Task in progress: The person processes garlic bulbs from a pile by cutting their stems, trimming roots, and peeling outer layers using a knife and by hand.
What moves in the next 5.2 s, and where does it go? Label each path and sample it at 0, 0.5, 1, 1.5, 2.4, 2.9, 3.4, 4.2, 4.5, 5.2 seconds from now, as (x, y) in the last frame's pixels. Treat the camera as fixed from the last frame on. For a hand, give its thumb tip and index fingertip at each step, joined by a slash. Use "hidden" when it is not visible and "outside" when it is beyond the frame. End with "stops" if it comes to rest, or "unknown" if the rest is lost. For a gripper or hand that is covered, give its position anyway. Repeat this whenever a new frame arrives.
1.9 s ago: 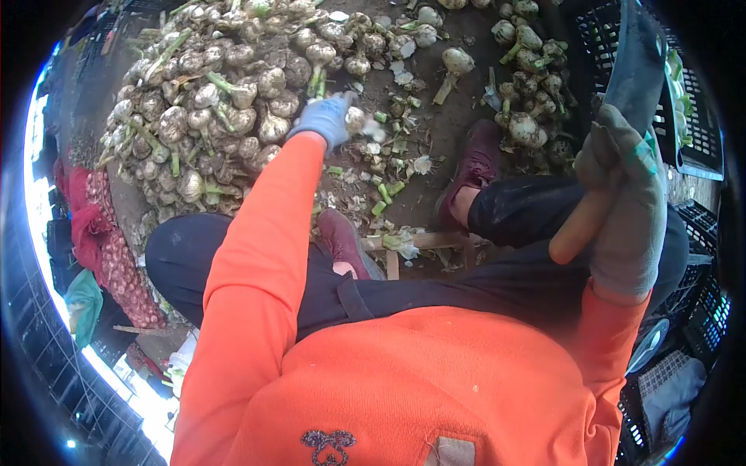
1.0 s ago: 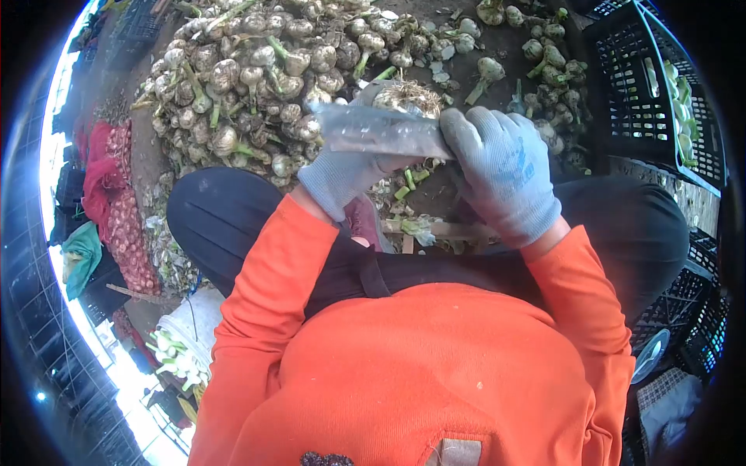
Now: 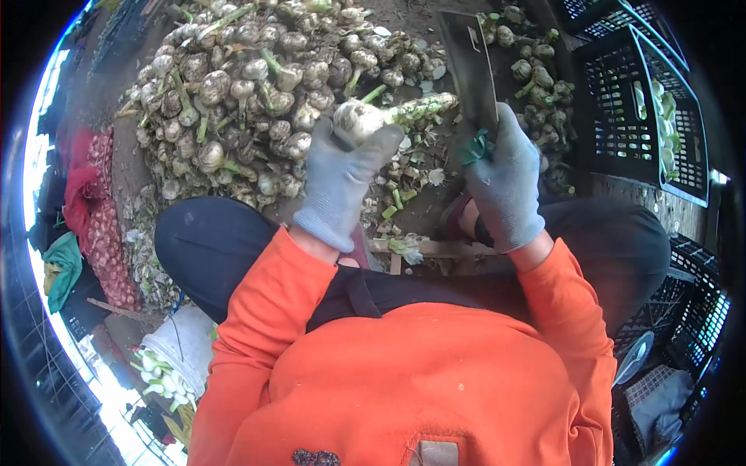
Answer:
cleaver knife with wooden handle: (471, 72) (564, 81) (685, 132) (644, 94) (460, 108) (445, 98) (396, 142) (695, 164) (674, 121) (649, 109)
garlic bulb with thick stem: (357, 121) (526, 108) (579, 100) (548, 70) hidden hidden hidden hidden hidden hidden
dirty garlic bulb: hidden hidden hidden (402, 80) (339, 100) (431, 127) (414, 123) hidden hidden hidden
garlic bulb with dry stem: hidden hidden hidden hidden hidden hidden hidden hidden (409, 58) (423, 67)
left hand: (393, 134)/(360, 111) (351, 79)/(351, 83) (451, 81)/(428, 66) (403, 64)/(395, 65) (378, 96)/(366, 78) (443, 152)/(439, 120) (428, 162)/(416, 128) (455, 90)/(444, 79) (421, 73)/(404, 50) (414, 77)/(421, 56)
right hand: (467, 133)/(472, 114) (553, 121)/(548, 110) (680, 175)/(660, 142) (639, 133)/(614, 121) (476, 160)/(477, 146) (468, 155)/(473, 136) (451, 173)/(453, 147) (673, 175)/(667, 154) (666, 165)/(649, 142) (633, 152)/(623, 144)

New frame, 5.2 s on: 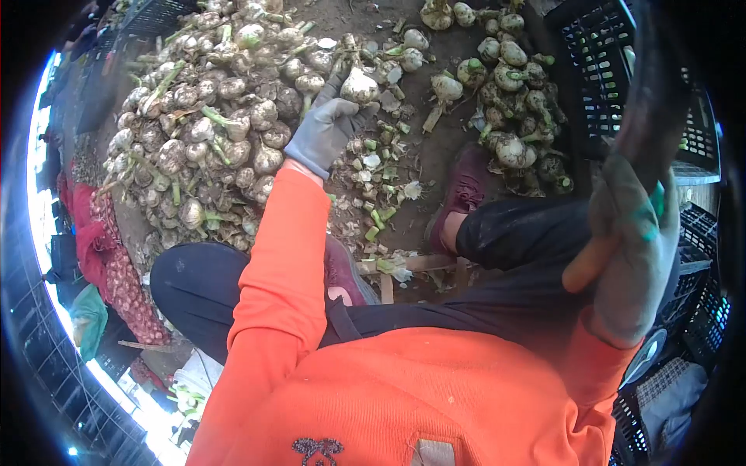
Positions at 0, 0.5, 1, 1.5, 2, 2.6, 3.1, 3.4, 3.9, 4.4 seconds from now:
cleaver knife with wooden handle: (650, 105) (366, 158) (391, 143) (375, 150) (323, 224) (396, 122) (677, 132) (649, 111) (532, 100) (390, 167)
garlic bulb with dry stem: (359, 87) (317, 192) (304, 176) (363, 196) (340, 198) (313, 211) (466, 72) hidden hidden hidden
garlic bulb with green stem: (311, 141) (311, 141) (311, 141) (311, 141) (311, 141) (311, 141) (311, 141) (317, 135) (332, 133) (262, 230)
left hand: (349, 103)/(356, 73) (346, 192)/(332, 158) (295, 177)/(289, 163) (379, 230)/(380, 183) (364, 240)/(361, 208) (352, 236)/(316, 180) (413, 106)/(416, 87) (341, 135)/(325, 119) (301, 101)/(325, 96) (293, 195)/(297, 184)
right hand: (625, 180)/(612, 156) (432, 210)/(424, 183) (409, 199)/(407, 177) (403, 209)/(413, 189) (391, 247)/(381, 226) (424, 182)/(422, 164) (648, 194)/(622, 158) (634, 178)/(604, 149) (510, 178)/(505, 159) (425, 220)/(428, 200)

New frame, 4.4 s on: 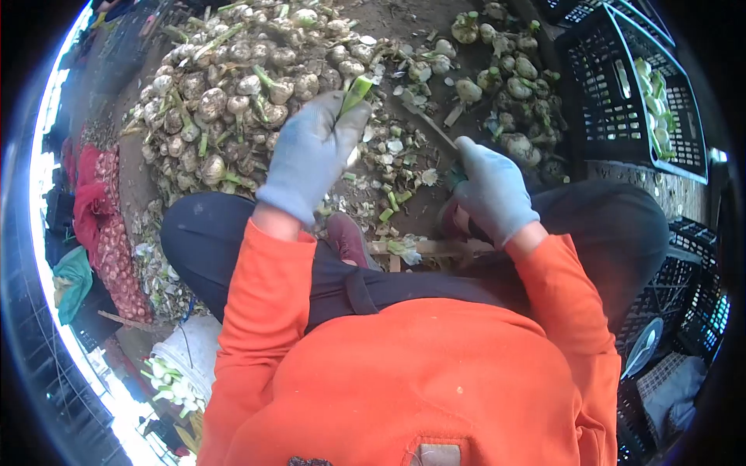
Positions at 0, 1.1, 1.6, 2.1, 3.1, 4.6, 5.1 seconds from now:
cleaver knife with wooden handle: (431, 123) (376, 148) (442, 102) (574, 55) (492, 70) (436, 95) (440, 95)
garlic bulb with green stem: (332, 130) (390, 131) (376, 131) (505, 59) hidden hidden hidden
garlic bulb with long pale stem: (351, 68) (351, 68) (351, 68) (353, 64) (367, 45) (295, 123) (293, 89)
left hand: (366, 109)/(362, 111) (410, 162)/(390, 119) (408, 144)/(394, 124) (394, 59)/(374, 59) (350, 68)/(367, 62) (364, 146)/(347, 99) (340, 106)/(338, 98)
right hand: (456, 171)/(460, 154) (430, 188)/(434, 156) (469, 136)/(469, 125) (554, 94)/(553, 96) (501, 129)/(504, 112) (461, 150)/(454, 126) (445, 154)/(449, 141)

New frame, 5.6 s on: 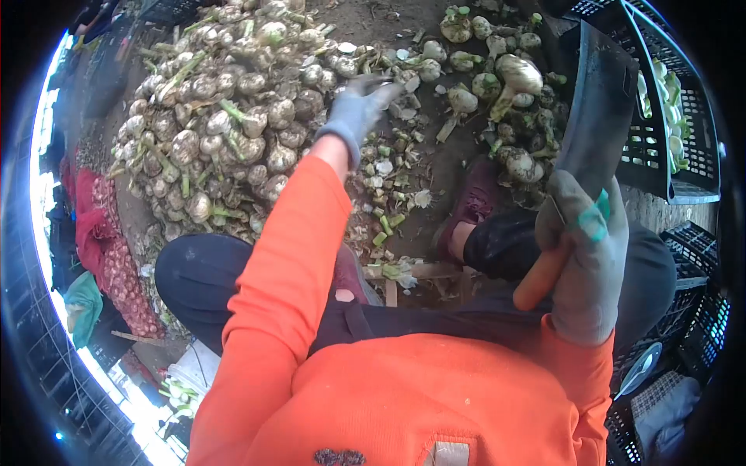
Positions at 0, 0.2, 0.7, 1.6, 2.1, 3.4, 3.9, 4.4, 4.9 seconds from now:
cleaver knife with wooden handle: (598, 114) (580, 102) (537, 103) (422, 175) (428, 135) (618, 109) (636, 89) (498, 101) (417, 168)
brownish garlic bulb: hidden (345, 93) (363, 112) (288, 195) (402, 186) (426, 120) hidden hidden hidden
garlic bulb with muddy base: hidden hidden hidden hidden hidden hidden (368, 78) (388, 125) (318, 207)
left hand: (396, 86)/(381, 78) (363, 109)/(342, 84) (364, 105)/(366, 106) (319, 179)/(321, 168) (384, 217)/(391, 189) (426, 137)/(424, 134) (382, 92)/(365, 71) (384, 104)/(399, 97) (337, 209)/(331, 178)
right hand: (570, 170)/(563, 177) (548, 170)/(549, 156) (517, 168)/(515, 162) (448, 219)/(451, 209) (423, 203)/(425, 180) (567, 199)/(568, 179) (605, 147)/(598, 134) (508, 178)/(514, 157) (440, 226)/(442, 206)

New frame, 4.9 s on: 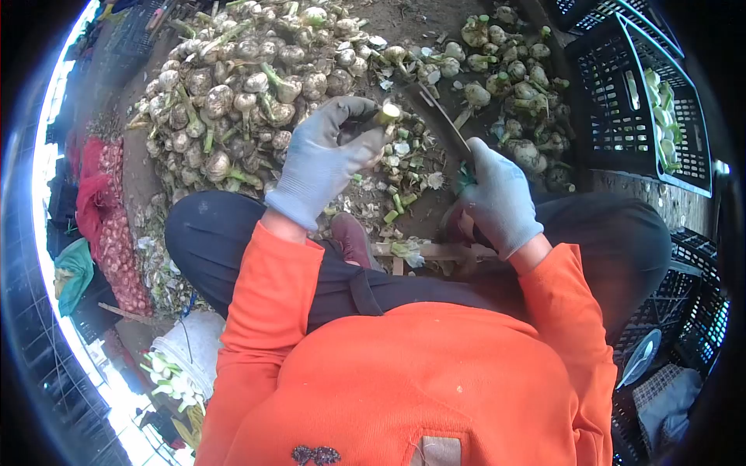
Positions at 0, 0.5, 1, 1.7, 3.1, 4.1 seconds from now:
cleaver knife with wooden handle: (445, 123) (437, 106) (388, 140) (381, 165) (566, 60) (415, 113)
garlic bulb with muddy base: (364, 134) (428, 140) (400, 132) (394, 140) hidden hidden
small garlic bulb: hidden hidden hidden hidden (388, 75) (369, 128)
left hand: (383, 133)/(378, 113) (422, 164)/(430, 144) (415, 170)/(426, 150) (408, 182)/(395, 139) (403, 70)/(390, 70) (391, 146)/(370, 123)
right hand: (462, 175)/(465, 159) (448, 162)/(459, 152) (437, 183)/(444, 156) (440, 177)/(424, 144) (550, 105)/(549, 104) (444, 157)/(445, 144)

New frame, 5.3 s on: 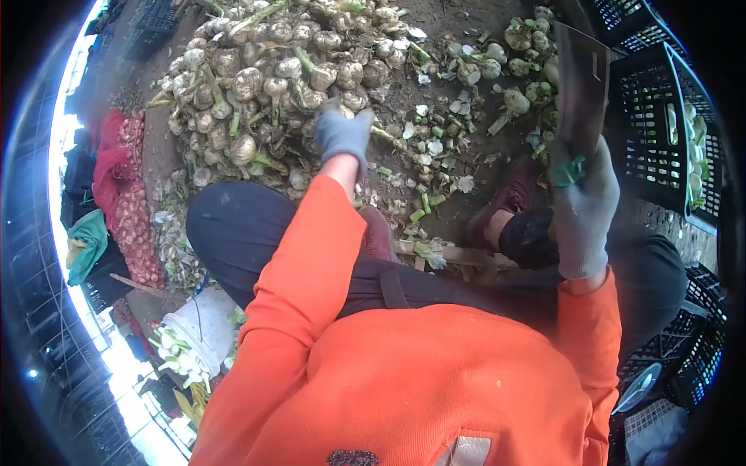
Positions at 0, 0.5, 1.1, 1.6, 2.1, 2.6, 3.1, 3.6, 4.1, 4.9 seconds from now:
cleaver knife with wooden handle: (582, 91) (544, 95) (497, 124) (473, 146) (505, 110) (418, 170) (451, 136) (604, 102) (662, 158) (442, 179)
large brownish garlic bulb: hidden (358, 107) (426, 171) (408, 164) (477, 138) (439, 146) (434, 165) (433, 140) hidden hidden
white garlic bulb: hidden hidden hidden hidden hidden hidden hidden hidden (403, 171) (466, 153)
left hand: (368, 110)/(332, 101) (367, 120)/(361, 128) (410, 133)/(436, 143) (432, 140)/(420, 134) (452, 171)/(461, 150) (456, 195)/(433, 134) (462, 206)/(449, 162) (447, 144)/(440, 135) (418, 193)/(406, 164) (480, 205)/(470, 147)
right hand: (560, 143)/(568, 130) (539, 157)/(541, 141) (515, 181)/(517, 161) (502, 194)/(506, 179) (499, 166)/(503, 152) (468, 211)/(477, 185) (494, 170)/(489, 148) (577, 159)/(580, 135) (642, 181)/(630, 167) (506, 225)/(506, 193)

